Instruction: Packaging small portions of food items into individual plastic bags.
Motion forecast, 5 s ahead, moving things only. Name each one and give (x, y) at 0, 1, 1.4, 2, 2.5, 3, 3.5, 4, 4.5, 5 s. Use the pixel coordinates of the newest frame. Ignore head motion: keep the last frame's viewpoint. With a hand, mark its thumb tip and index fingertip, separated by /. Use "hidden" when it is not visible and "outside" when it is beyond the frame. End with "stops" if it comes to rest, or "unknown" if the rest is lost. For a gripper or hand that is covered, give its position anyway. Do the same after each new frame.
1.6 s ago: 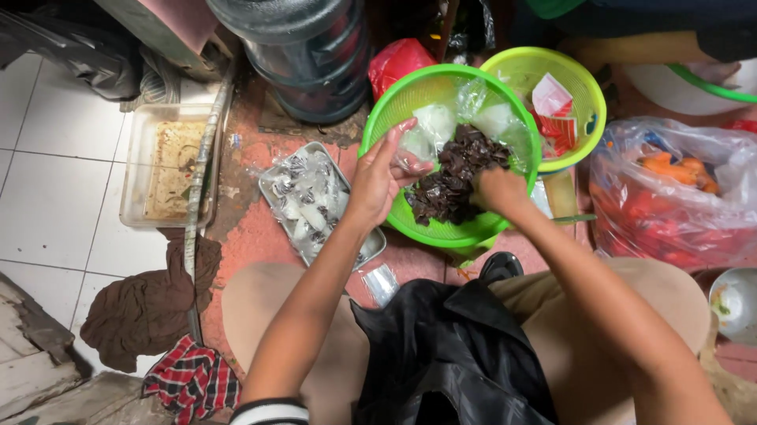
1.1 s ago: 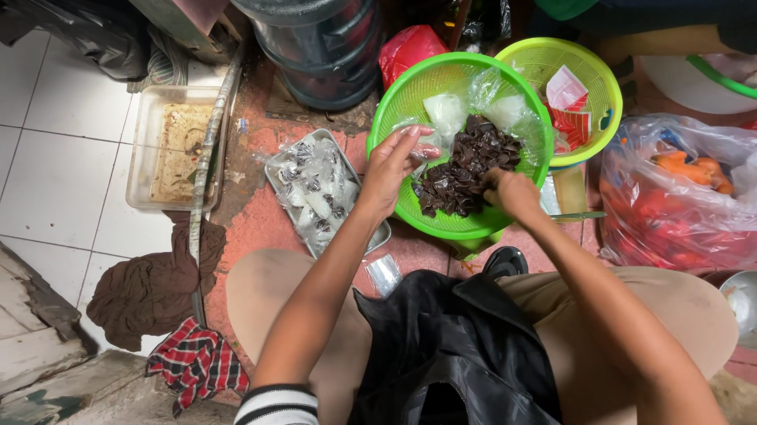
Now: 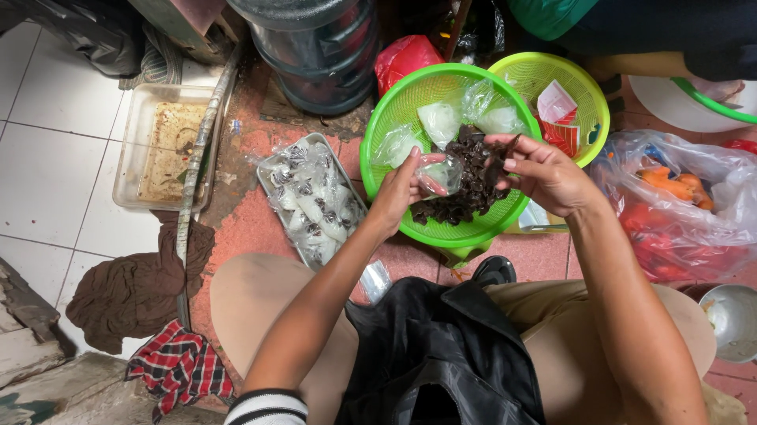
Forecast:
small clear plastic bag of white food: (438, 177) (448, 177) (437, 184) (430, 192) (438, 199) (459, 193) (441, 216) (484, 172) (438, 158) (422, 148)
left hand: (413, 149)/(444, 158) (426, 156)/(457, 155) (423, 166)/(429, 155) (438, 172)/(428, 123) (437, 203)/(438, 214) (422, 212)/(433, 220) (447, 196)/(441, 212) (437, 158)/(448, 152) (432, 157)/(440, 140) (415, 140)/(411, 128)
right hand: (508, 164)/(490, 138) (464, 167)/(472, 159) (456, 171)/(459, 161) (436, 161)/(436, 147) (469, 173)/(483, 140) (503, 165)/(496, 153) (474, 204)/(471, 213) (450, 207)/(422, 197) (442, 169)/(453, 144) (429, 141)/(438, 111)

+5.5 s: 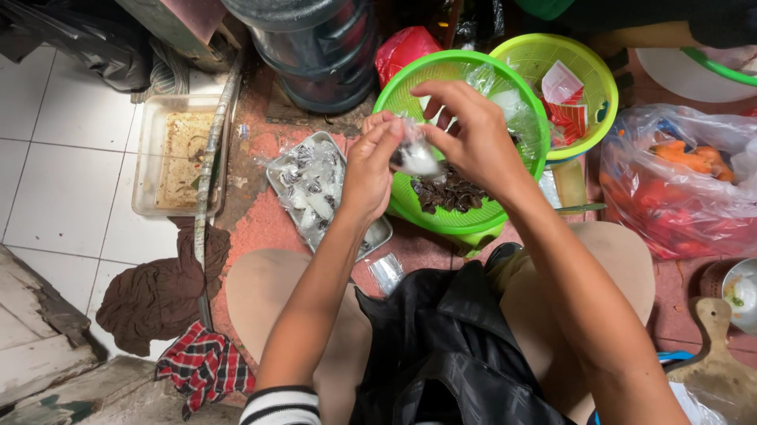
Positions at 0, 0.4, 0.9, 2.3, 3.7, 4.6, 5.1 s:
small clear plastic bag of white food: (413, 153) (404, 180) (343, 191) hidden hidden hidden hidden
small clear plastic bag of white food: (509, 106) (509, 106) (509, 106) (426, 151) (452, 189) (456, 181) (438, 164)
left hand: (394, 126)/(410, 127) (398, 140)/(417, 143) (360, 198)/(347, 183) (417, 139)/(434, 131) (434, 151)/(452, 148) (444, 175)/(451, 147) (422, 154)/(415, 144)
right hand: (420, 129)/(418, 91) (415, 137)/(420, 131) (557, 148)/(577, 106) (458, 186)/(456, 168) (465, 171)/(455, 144) (467, 163)/(470, 154) (450, 162)/(469, 151)

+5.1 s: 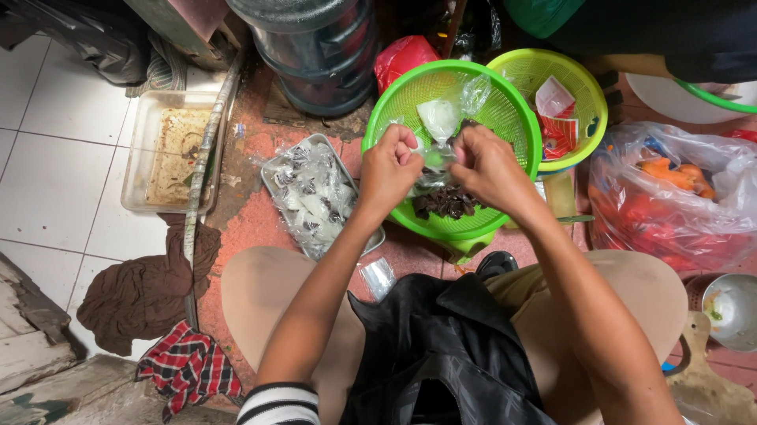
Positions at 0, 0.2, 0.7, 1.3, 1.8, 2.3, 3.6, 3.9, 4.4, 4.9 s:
small clear plastic bag of white food: (435, 169) (428, 178) (424, 225) (421, 201) (427, 191) (413, 138) hidden hidden hidden hidden
small clear plastic bag of white food: (402, 145) (402, 145) (402, 145) (402, 145) (402, 145) hidden (395, 159) (402, 154) (405, 154) (414, 139)
left hand: (420, 159)/(414, 149) (437, 165)/(423, 132) (445, 198)/(454, 201) (422, 196)/(428, 191) (430, 163)/(435, 158) (409, 138)/(411, 125) (335, 177)/(337, 182) (358, 157)/(348, 144) (393, 142)/(391, 139) (397, 120)/(395, 113)
right hand: (448, 167)/(467, 157) (424, 181)/(432, 147) (452, 205)/(437, 172) (444, 196)/(453, 203) (452, 160)/(447, 157) (413, 151)/(421, 116) (356, 113)/(358, 105) (398, 130)/(409, 124) (420, 128)/(415, 129) (442, 143)/(438, 139)

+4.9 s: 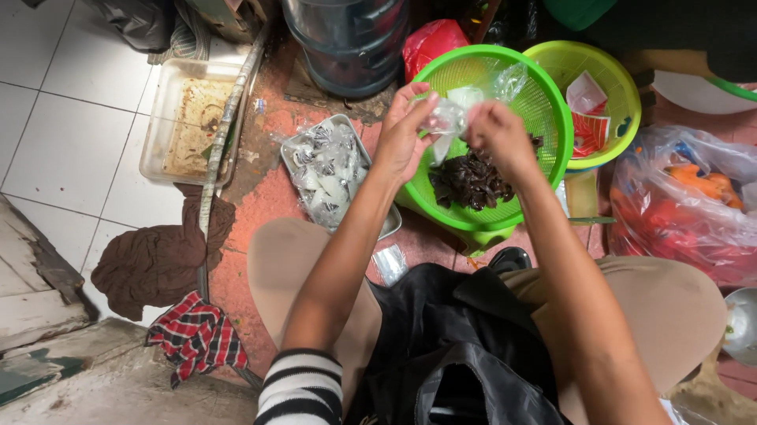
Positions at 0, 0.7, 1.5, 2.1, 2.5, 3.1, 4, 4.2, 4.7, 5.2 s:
small clear plastic bag of white food: (444, 126) (439, 158) (460, 173) (457, 161) (449, 157) (462, 172) (471, 172) (469, 169) (446, 147) (461, 161)
left hand: (433, 105)/(431, 97) (436, 123)/(456, 118) (440, 129)/(469, 123) (424, 122)/(454, 111) (417, 123)/(448, 114) (456, 160)/(469, 128) (458, 147)/(454, 140) (457, 140)/(456, 136) (439, 124)/(444, 126) (456, 121)/(463, 123)
right hand: (474, 132)/(470, 128) (469, 207)/(464, 185) (495, 159)/(490, 131) (506, 184)/(507, 181) (507, 158)/(509, 153) (484, 154)/(481, 145) (484, 140)/(480, 123) (499, 130)/(495, 117) (494, 199)/(501, 195) (471, 141)/(481, 132)

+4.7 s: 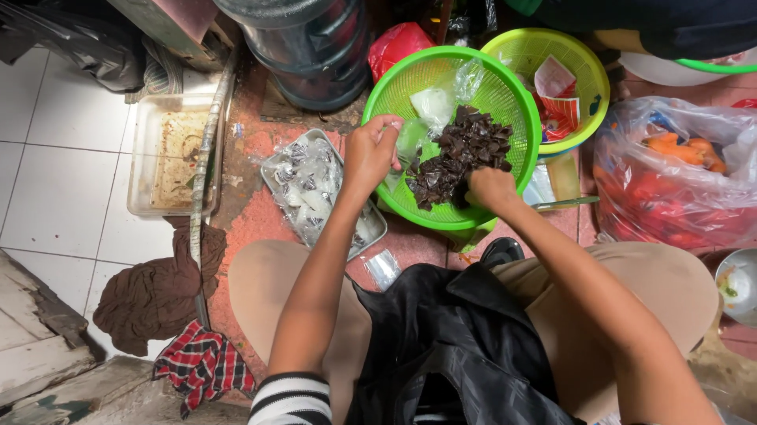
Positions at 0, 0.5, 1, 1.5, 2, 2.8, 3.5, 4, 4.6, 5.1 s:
small clear plastic bag of white food: (407, 148) (421, 160) (408, 154) (404, 164) (419, 180) (426, 186) (424, 154) (423, 148) (422, 139) (409, 163)
left hand: (398, 126)/(405, 127) (414, 121)/(423, 123) (374, 99)/(370, 81) (392, 137)/(374, 107) (425, 153)/(429, 161) (421, 175)/(427, 167) (412, 138)/(417, 128) (391, 141)/(397, 129) (411, 140)/(410, 126) (403, 143)/(410, 147)
right hand: (471, 192)/(478, 188) (428, 139)/(437, 130) (423, 122)/(421, 107) (402, 139)/(408, 116) (433, 115)/(431, 98) (451, 165)/(452, 182) (424, 157)/(430, 134) (407, 150)/(405, 129) (422, 141)/(427, 119) (419, 150)/(425, 124)

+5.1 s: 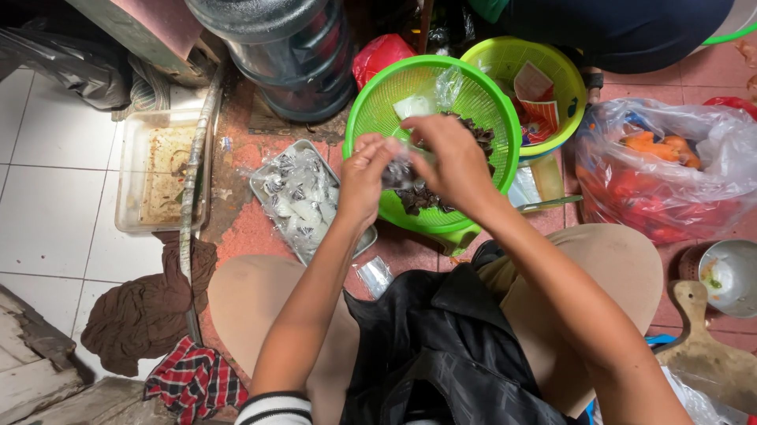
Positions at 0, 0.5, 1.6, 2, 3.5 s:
small clear plastic bag of white food: (400, 168) (387, 188) hidden hidden hidden
small clear plastic bag of white food: (415, 109) hidden (401, 127) (394, 155) (417, 182)
left hand: (393, 148)/(400, 151) (363, 160)/(372, 169) (378, 124)/(381, 122) (375, 147)/(382, 141) (409, 165)/(415, 134)
right hand: (409, 155)/(413, 129) (380, 126)/(382, 117) (433, 178)/(421, 162) (427, 192)/(410, 172) (435, 143)/(425, 135)

